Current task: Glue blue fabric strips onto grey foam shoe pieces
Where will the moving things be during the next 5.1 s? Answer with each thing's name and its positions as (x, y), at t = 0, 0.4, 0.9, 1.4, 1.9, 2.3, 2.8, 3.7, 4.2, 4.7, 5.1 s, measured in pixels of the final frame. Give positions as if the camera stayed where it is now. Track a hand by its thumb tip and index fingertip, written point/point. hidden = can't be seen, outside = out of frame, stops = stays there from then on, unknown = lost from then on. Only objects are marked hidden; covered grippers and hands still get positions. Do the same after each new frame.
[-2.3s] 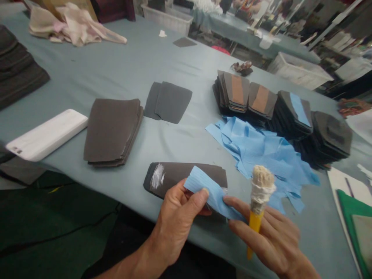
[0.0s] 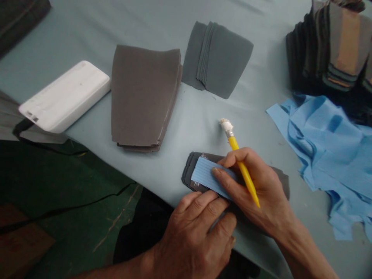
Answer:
left hand: (231, 230)/(236, 216) (233, 230)/(237, 217) (233, 230)/(239, 216) (230, 229)/(239, 218) (233, 227)/(238, 217) (234, 227)/(238, 217) (233, 224)/(238, 216) (196, 178)/(202, 172) (197, 172)/(203, 166) (197, 173)/(203, 165) (196, 172)/(204, 162)
right hand: (216, 170)/(224, 168) (217, 171)/(222, 172) (218, 171)/(221, 173) (217, 171)/(220, 174) (218, 171)/(221, 174) (218, 171)/(221, 174) (219, 171)/(221, 174) (216, 170)/(219, 172) (217, 170)/(218, 172) (216, 170)/(218, 171) (216, 170)/(216, 170)

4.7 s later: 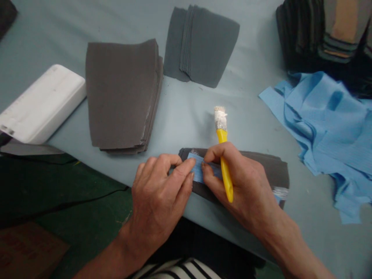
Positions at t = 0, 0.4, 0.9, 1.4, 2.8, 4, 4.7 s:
yellow-handled glue brush: (224, 153) (224, 153) (298, 169) (314, 175) (267, 141) (277, 146) (275, 143)
blue ribbed fabric strip: (226, 175) (226, 175) (234, 176) (236, 176) (226, 174) (230, 178) (229, 174)
left hand: (187, 170)/(193, 162) (186, 170)/(194, 158) (188, 170)/(189, 154) (187, 169)/(187, 151) (189, 170)/(193, 155) (180, 169)/(186, 155) (173, 159)/(178, 141)
right hand: (206, 165)/(207, 166) (207, 165)/(205, 165) (265, 177)/(278, 178) (283, 180)/(296, 182) (252, 149)/(242, 147) (259, 152)/(249, 152) (260, 151)/(249, 152)

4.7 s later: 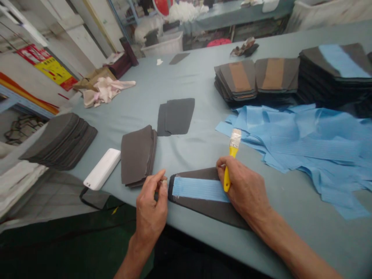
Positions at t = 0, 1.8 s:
thin dark grey shoe panel: (180, 116) (231, 171)
left hand: (164, 183)/(167, 172) (205, 193)/(212, 186)

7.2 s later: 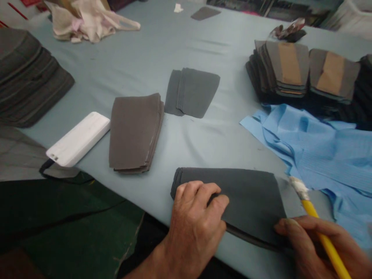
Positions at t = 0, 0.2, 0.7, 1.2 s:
yellow-handled glue brush: (319, 227) (316, 230) (326, 235) (320, 237)
thin dark grey shoe panel: (232, 201) (225, 196) (229, 195) (230, 194)
left hand: (210, 207)/(228, 200) (214, 207)/(228, 202) (215, 209)/(223, 205) (216, 218)/(221, 204)
right hand: (283, 218)/(289, 223) (286, 215)/(288, 226) (288, 218)/(292, 231) (281, 223)/(288, 234)

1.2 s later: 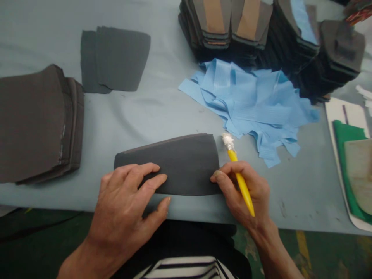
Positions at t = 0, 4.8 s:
thin dark grey shoe panel: (171, 165) (134, 156)
left hand: (161, 191)/(165, 177) (39, 144)/(58, 132)

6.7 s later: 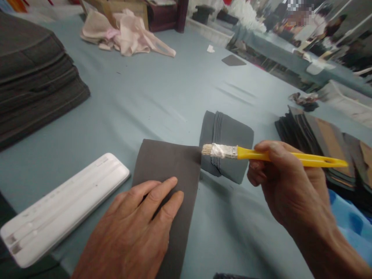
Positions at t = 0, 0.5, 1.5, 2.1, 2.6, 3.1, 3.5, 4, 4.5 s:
yellow-handled glue brush: (273, 157) (264, 164) (269, 178) (295, 264) outside hidden outside outside outside
left hand: (158, 222)/(182, 198) (158, 221)/(183, 197) (162, 218)/(183, 197) (165, 216)/(184, 197) (167, 218)/(184, 195) (167, 217)/(184, 195) (168, 217)/(184, 193) (164, 218)/(183, 197) (161, 217)/(183, 197)
right hand: (265, 140)/(254, 150) (240, 146)/(238, 163) (238, 155)/(237, 176) (235, 218)/(238, 246) outside unknown

